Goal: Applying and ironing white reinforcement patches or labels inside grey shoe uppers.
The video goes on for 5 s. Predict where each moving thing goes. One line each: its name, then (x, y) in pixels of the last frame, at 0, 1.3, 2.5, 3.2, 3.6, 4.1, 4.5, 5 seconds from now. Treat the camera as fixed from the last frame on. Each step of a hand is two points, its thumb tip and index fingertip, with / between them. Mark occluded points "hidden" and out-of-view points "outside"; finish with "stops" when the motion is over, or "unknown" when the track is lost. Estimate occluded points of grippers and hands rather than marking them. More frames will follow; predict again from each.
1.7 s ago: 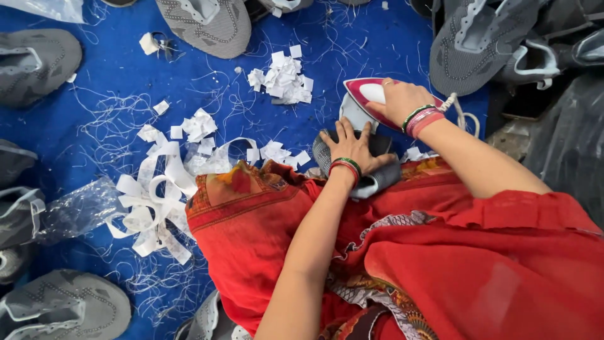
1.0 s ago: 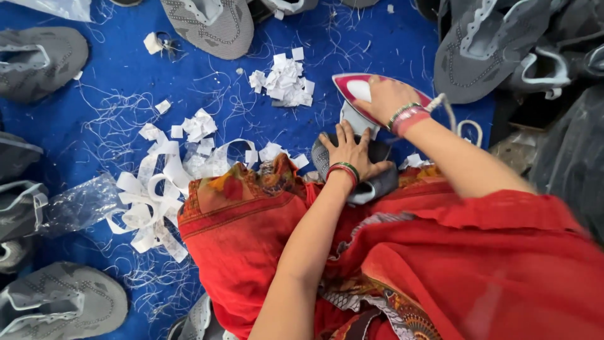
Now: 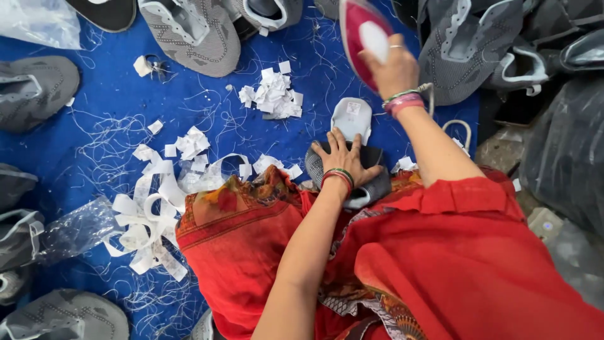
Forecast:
pink and white iron: (370, 42) (391, 63) stops
grey shoe upper: (349, 162) (376, 64) hidden hidden hidden hidden hidden hidden
grey shoe upper: (66, 319) hidden outside outside (141, 174) (359, 132) (374, 159) (343, 176)
left hand: (381, 171)/(356, 135) (369, 3)/outside (81, 325)/(61, 333) outside (154, 218)/(160, 188) (274, 130)/(270, 123) (359, 144)/(349, 141) (193, 128)/(195, 118)
right hand: (361, 50)/(389, 47) (350, 134)/(347, 128) (334, 176)/(343, 171) (343, 187)/(345, 186) (346, 154)/(333, 155) (380, 153)/(368, 148) (416, 141)/(422, 125) (349, 191)/(335, 170)

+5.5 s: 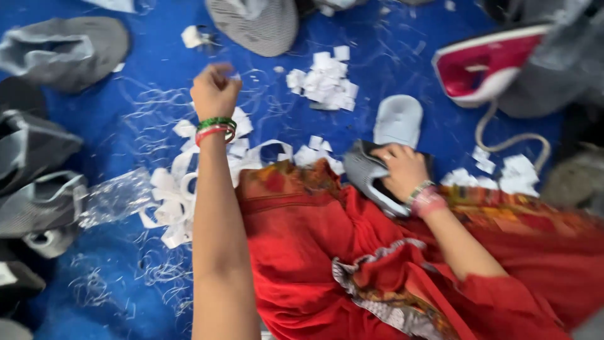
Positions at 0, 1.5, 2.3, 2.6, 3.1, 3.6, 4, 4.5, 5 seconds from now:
pink and white iron: (483, 66) (483, 66) (457, 101) (452, 97) (437, 100) (451, 79) (432, 91) (446, 65) (519, 45)
small white label: (233, 78) (402, 97) (405, 104) (405, 104) (405, 104) (405, 105) (405, 105) (405, 105) hidden
left hand: (233, 84)/(236, 82) (382, 127)/(392, 101) (390, 129)/(397, 105) (419, 162)/(398, 128) (426, 179)/(400, 128) (423, 177)/(398, 128) (424, 180)/(400, 130) (422, 178)/(400, 129) (418, 182)/(399, 134)
right hand: (386, 175)/(373, 154) (424, 113)/(444, 97) (411, 111)/(438, 93) (410, 104)/(436, 86) (401, 101)/(426, 83) (406, 91)/(435, 72) (400, 94)/(426, 79) (397, 83)/(427, 57) (411, 52)/(442, 42)

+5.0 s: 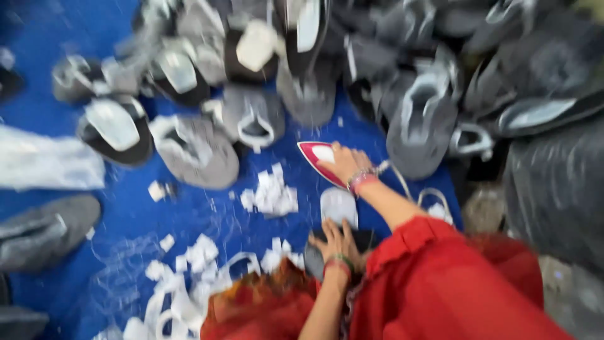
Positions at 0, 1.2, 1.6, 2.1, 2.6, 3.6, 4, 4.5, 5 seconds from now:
pink and white iron: (332, 162) (377, 154) stops
grey shoe upper: hidden hidden outside outside (322, 225) (330, 232) (333, 230) (335, 230) (337, 234)
small white label: hidden hidden hidden hidden hidden hidden (281, 195) (333, 188) (333, 189)
left hand: (374, 253)/(341, 219) outside outside outside (295, 267)/(282, 244) (278, 199)/(273, 199) (281, 197)/(276, 199) (328, 192)/(326, 190) (276, 191)/(272, 185)
right hand: (319, 161)/(337, 148) (366, 167)/(376, 162) (361, 175)/(365, 167) (344, 253)/(339, 243) (359, 209)/(337, 203) (329, 255)/(312, 235) (328, 253)/(323, 234) (346, 233)/(341, 195) (343, 236)/(335, 193)

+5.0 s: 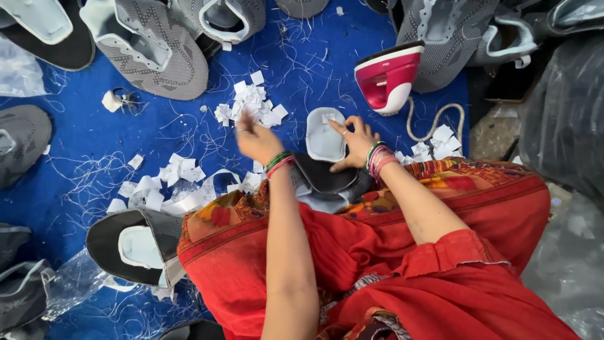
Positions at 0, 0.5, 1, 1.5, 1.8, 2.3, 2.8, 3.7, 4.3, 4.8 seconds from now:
small white label: (328, 118) (328, 122) (327, 122) (329, 120) (329, 121) (304, 103) (287, 112) (307, 111) (334, 130) (325, 124)
left hand: (259, 118)/(254, 109) (318, 154)/(319, 132) (318, 148)/(323, 125) (317, 150)/(324, 124) (319, 150)/(325, 124) (330, 152)/(326, 145) (331, 154)/(327, 147) (327, 151)/(322, 137) (329, 152)/(324, 132) (330, 150)/(322, 126)
right hand: (334, 173)/(331, 122) (333, 168)/(330, 123) (337, 171)/(333, 122) (372, 136)/(388, 125) (354, 140)/(356, 136) (309, 104)/(311, 101) (289, 114)/(284, 110) (312, 112)/(313, 106) (337, 123)/(336, 118) (328, 121)/(328, 118)

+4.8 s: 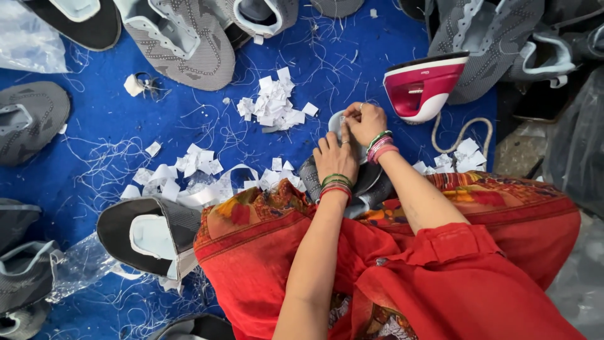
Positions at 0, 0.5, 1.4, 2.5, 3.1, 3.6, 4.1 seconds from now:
pink and white iron: (423, 89) (422, 86) (400, 105) (384, 112) (378, 105) (417, 98) (428, 100)
grey shoe upper: (347, 172) (349, 174) (354, 179) (353, 172) (347, 173) outside hidden
small white label: (343, 121) (348, 121) (358, 128) hidden hidden hidden hidden
left hand: (348, 148)/(342, 122) (349, 149)/(344, 125) (352, 155)/(344, 134) (396, 193)/(371, 158) (389, 196)/(364, 160) outside (404, 323)/(405, 312)
right hand: (347, 118)/(348, 115) (403, 112)/(427, 103) (366, 121)/(390, 106) (357, 121)/(379, 97) (354, 116)/(372, 97) (410, 104)/(424, 100) (410, 113)/(417, 110)

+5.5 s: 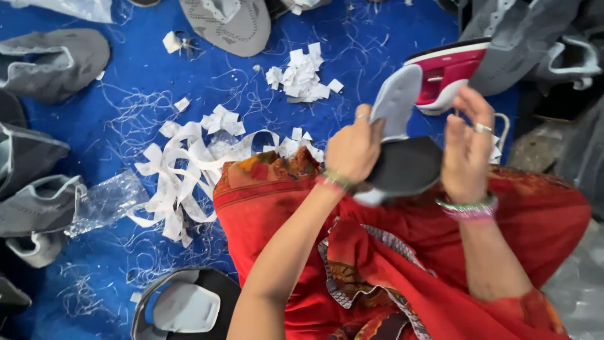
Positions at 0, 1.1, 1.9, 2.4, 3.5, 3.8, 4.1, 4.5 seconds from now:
pink and white iron: (448, 76) (448, 76) (448, 76) (448, 76) (426, 80) (417, 92) (423, 98) (424, 97)
grey shoe upper: (396, 146) (368, 146) (372, 153) (371, 147) (378, 151) (382, 153) stops
left hand: (381, 124)/(368, 116) (264, 98)/(262, 95) (378, 95)/(381, 91) (369, 119)/(379, 97) (415, 164)/(394, 130) (418, 167)/(403, 134) stops
right hand: (433, 125)/(432, 106) (373, 147)/(374, 132) (368, 147)/(385, 103) (396, 130)/(410, 120) (393, 95)/(416, 80) (394, 93)/(418, 75) (396, 107)/(416, 92) (393, 106)/(417, 91)

